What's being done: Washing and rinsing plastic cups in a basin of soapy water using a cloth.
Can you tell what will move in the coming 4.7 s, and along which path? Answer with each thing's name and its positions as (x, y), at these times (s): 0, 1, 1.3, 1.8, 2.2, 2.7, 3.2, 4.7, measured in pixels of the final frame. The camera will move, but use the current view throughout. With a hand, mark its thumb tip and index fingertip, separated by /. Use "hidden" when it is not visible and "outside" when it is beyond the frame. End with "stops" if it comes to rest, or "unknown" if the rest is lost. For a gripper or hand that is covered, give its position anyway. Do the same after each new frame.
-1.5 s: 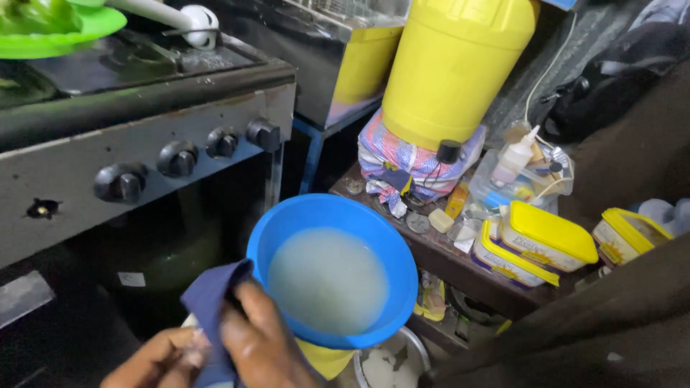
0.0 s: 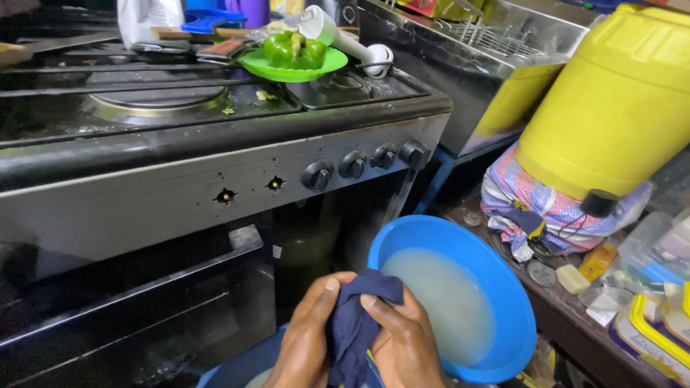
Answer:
navy cloth with yellow and white patches: (356, 321) (332, 331) (342, 320) (352, 306) (310, 316) (325, 297) (324, 337) (343, 324)
left hand: (333, 280)/(356, 276) (332, 270)/(345, 270) (330, 270)/(337, 284) (325, 273)/(334, 269) (302, 261)/(328, 271) (336, 277)/(340, 275) (334, 291)/(344, 290) (330, 290)/(331, 269)
right hand: (367, 293)/(360, 274) (328, 348)/(312, 322) (344, 319)/(343, 298) (356, 294)/(372, 293) (314, 340)/(300, 308) (323, 324)/(322, 290) (326, 317)/(308, 292) (339, 306)/(336, 292)

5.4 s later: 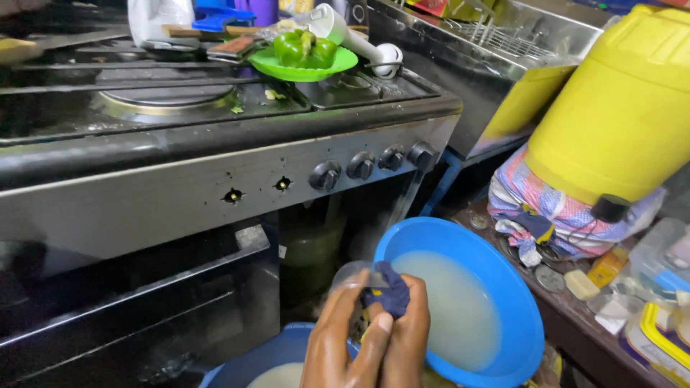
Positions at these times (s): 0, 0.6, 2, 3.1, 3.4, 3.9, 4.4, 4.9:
navy cloth with yellow and white patches: (388, 291) (362, 289) (389, 320) (381, 310) (384, 319) (381, 314) (384, 324) (371, 304)
small clear plastic cup: (350, 286) (329, 255) (375, 329) (370, 332) (369, 333) (381, 327) (344, 279) (347, 313)
left hand: (396, 273)/(383, 305) (338, 276)/(343, 287) (385, 346)/(395, 333) (389, 348)/(405, 343) (380, 347)/(390, 327) (376, 349)/(409, 338) (336, 308)/(350, 300) (332, 299)/(348, 286)
right hand: (386, 276)/(391, 288) (380, 313)/(368, 271) (398, 287)/(374, 276) (395, 286)/(365, 289) (391, 290)/(365, 285) (382, 288)/(356, 295) (397, 291)/(368, 313) (367, 307)/(375, 289)

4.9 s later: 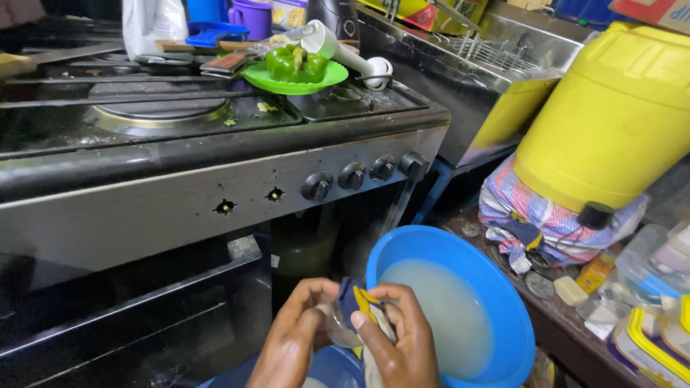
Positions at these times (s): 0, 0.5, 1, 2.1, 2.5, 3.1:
navy cloth with yellow and white patches: (361, 313) (363, 316) (354, 334) (337, 356) (363, 322) (320, 343)
small clear plastic cup: (337, 321) (346, 330) (343, 323) (323, 309) (302, 302) (283, 327)
left hand: (322, 307)/(338, 294) (340, 296)/(360, 287) (365, 318)/(366, 294) (341, 299)/(347, 285) (281, 268)/(312, 262) (289, 315)/(292, 293)
right hand: (357, 315)/(366, 297) (348, 300)/(353, 320) (344, 322)/(342, 327) (333, 321)/(322, 298) (381, 297)/(365, 278) (312, 324)/(313, 304)

